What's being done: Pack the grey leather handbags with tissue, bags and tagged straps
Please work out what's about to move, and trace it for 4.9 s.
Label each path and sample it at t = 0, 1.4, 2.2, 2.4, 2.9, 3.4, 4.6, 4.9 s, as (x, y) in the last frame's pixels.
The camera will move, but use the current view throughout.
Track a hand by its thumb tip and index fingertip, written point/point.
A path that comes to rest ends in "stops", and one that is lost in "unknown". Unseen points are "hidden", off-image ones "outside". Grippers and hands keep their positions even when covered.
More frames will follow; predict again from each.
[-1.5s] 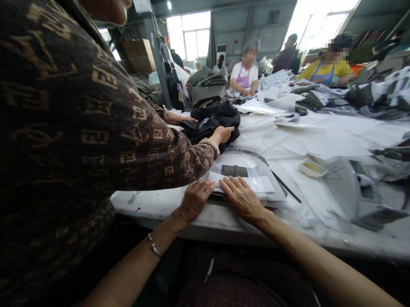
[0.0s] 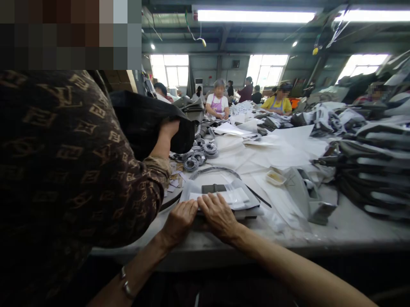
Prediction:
grey handbag wrapped in tissue: (218, 194) (217, 195) (216, 192) (215, 192) (216, 190) (210, 189) (210, 185) (219, 199)
strip of clear tape: hidden (274, 223) (275, 223) (273, 214) (284, 201) hidden hidden (200, 248)
left hand: (192, 210)/(198, 203) (189, 214)/(199, 201) (188, 215)/(195, 202) (189, 214)/(195, 201) (188, 213)/(193, 199) (185, 210)/(188, 196) (185, 209)/(187, 195) (190, 218)/(201, 205)
right hand: (201, 217)/(199, 201) (273, 181)/(274, 182) (257, 203)/(259, 205) (266, 192)/(267, 195) (284, 178)/(289, 180) (225, 242)/(228, 238) (211, 229)/(215, 239) (213, 270)/(216, 279)

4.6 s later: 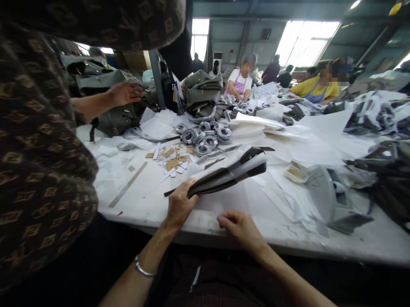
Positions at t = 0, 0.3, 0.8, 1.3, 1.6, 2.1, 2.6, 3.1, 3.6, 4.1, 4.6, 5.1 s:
grey handbag wrapped in tissue: (221, 172) (230, 189) (228, 191) (228, 188) (230, 189) (231, 188) stops
left hand: (192, 193)/(196, 180) (197, 203)/(209, 192) (199, 202)/(209, 193) (205, 200)/(213, 191) (205, 201)/(213, 192) (200, 200)/(207, 187) (202, 201)/(209, 194) (204, 200)/(206, 183) (202, 202)/(205, 180) (205, 202)/(209, 188) (205, 203)/(213, 195) (206, 201)/(214, 194)
right hand: (218, 217)/(221, 227) (218, 260)/(220, 267) (228, 171)/(226, 163) (215, 160)/(215, 159) (210, 163)/(207, 162) (212, 189)/(212, 199) (212, 199)/(208, 192) (213, 204)/(205, 191) (207, 199)/(211, 186) (210, 197)/(206, 199) (213, 233)/(203, 229) (212, 243)/(198, 246)

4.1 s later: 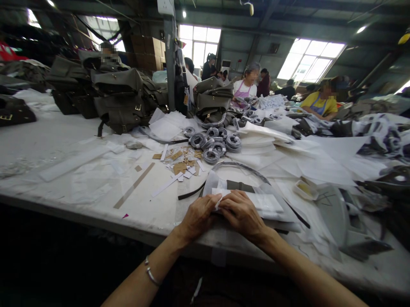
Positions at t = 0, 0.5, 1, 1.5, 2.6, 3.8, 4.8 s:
strip of clear tape: (219, 255) (221, 253) (219, 252) (223, 206) hidden hidden hidden
left hand: (215, 212)/(221, 198) (216, 213)/(224, 205) (217, 211)/(225, 204) (223, 224)/(224, 216) (231, 219)/(233, 206) (229, 214)/(230, 206) (228, 216)/(228, 204)
right hand: (223, 208)/(219, 209) (225, 247)/(214, 242) (225, 259)/(210, 261) (222, 199)/(220, 202) (246, 196)/(244, 194) (375, 261)/(378, 266) (222, 198)/(221, 186)

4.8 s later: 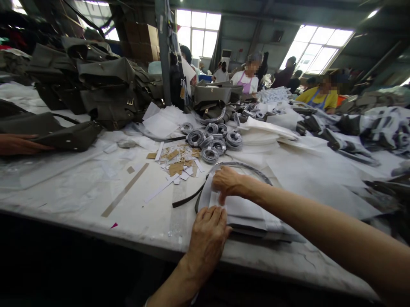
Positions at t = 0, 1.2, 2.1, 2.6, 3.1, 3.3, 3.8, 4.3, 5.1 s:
grey handbag wrapped in tissue: (243, 209) (247, 205) hidden hidden hidden (236, 197) (247, 213) (260, 220) (246, 234)
strip of clear tape: hidden (222, 200) hidden hidden hidden (220, 204) (233, 222) (243, 232) hidden
white tissue sheet: (311, 175) (311, 175) (277, 111) (273, 128) (258, 135) stops
coiled grey strap: (210, 154) (210, 154) (210, 154) (210, 154) (208, 155) (212, 160) (219, 172) (244, 175) (224, 187)
right hand: (222, 202)/(221, 189) (288, 191)/(284, 184) (274, 113)/(277, 112) (242, 128)/(243, 126) (208, 162)/(206, 159) (213, 167)/(212, 163) (221, 174)/(222, 174) (248, 182)/(247, 180) (227, 197)/(224, 193)

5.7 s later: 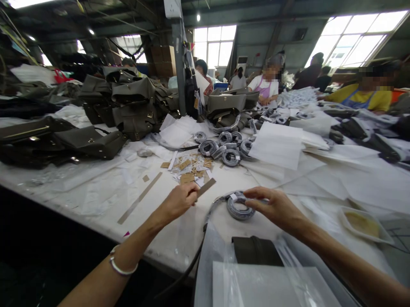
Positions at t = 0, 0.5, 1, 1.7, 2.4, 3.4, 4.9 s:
coiled grey strap: (240, 206) (241, 206) (240, 206) (245, 205) (244, 205) (247, 218) (242, 210)
brown and white paper strip: (206, 187) (264, 195) (257, 215) (250, 207) (244, 186) (257, 211) (249, 206)
left hand: (196, 194)/(199, 197) (235, 196)/(233, 190) (234, 198)/(233, 195) (236, 183)/(232, 202) (243, 190)/(240, 193) (257, 219)/(253, 212) (247, 207)/(245, 201)
right hand: (245, 202)/(241, 197) (256, 200)/(259, 202) (262, 217)/(256, 220) (248, 198)/(244, 199) (251, 196)/(244, 197) (257, 216)/(261, 218) (276, 217)/(254, 203)

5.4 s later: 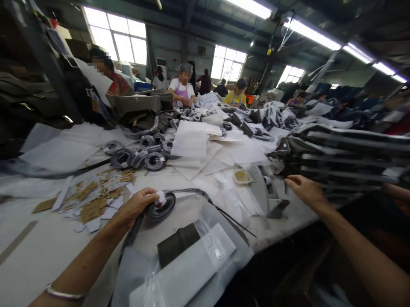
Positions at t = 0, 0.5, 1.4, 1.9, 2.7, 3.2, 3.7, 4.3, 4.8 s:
coiled grey strap: (160, 206) (162, 207) (159, 209) (151, 212) (152, 211) (164, 210) (174, 204) (173, 206) (173, 208)
left hand: (162, 197)/(158, 198) (161, 196)/(157, 197) (159, 198)/(156, 197) (158, 200)/(156, 197) (156, 199)/(154, 198) (153, 214)/(159, 204) (88, 208)/(79, 211) (81, 202)/(78, 206) (104, 187)/(102, 185)
right hand: (284, 178)/(285, 180) (275, 192)/(276, 197) (266, 207)/(266, 205) (157, 201)/(165, 191) (160, 200)/(165, 199) (170, 194)/(169, 197) (174, 195)/(173, 195) (159, 194)/(156, 186) (161, 206)/(156, 203)

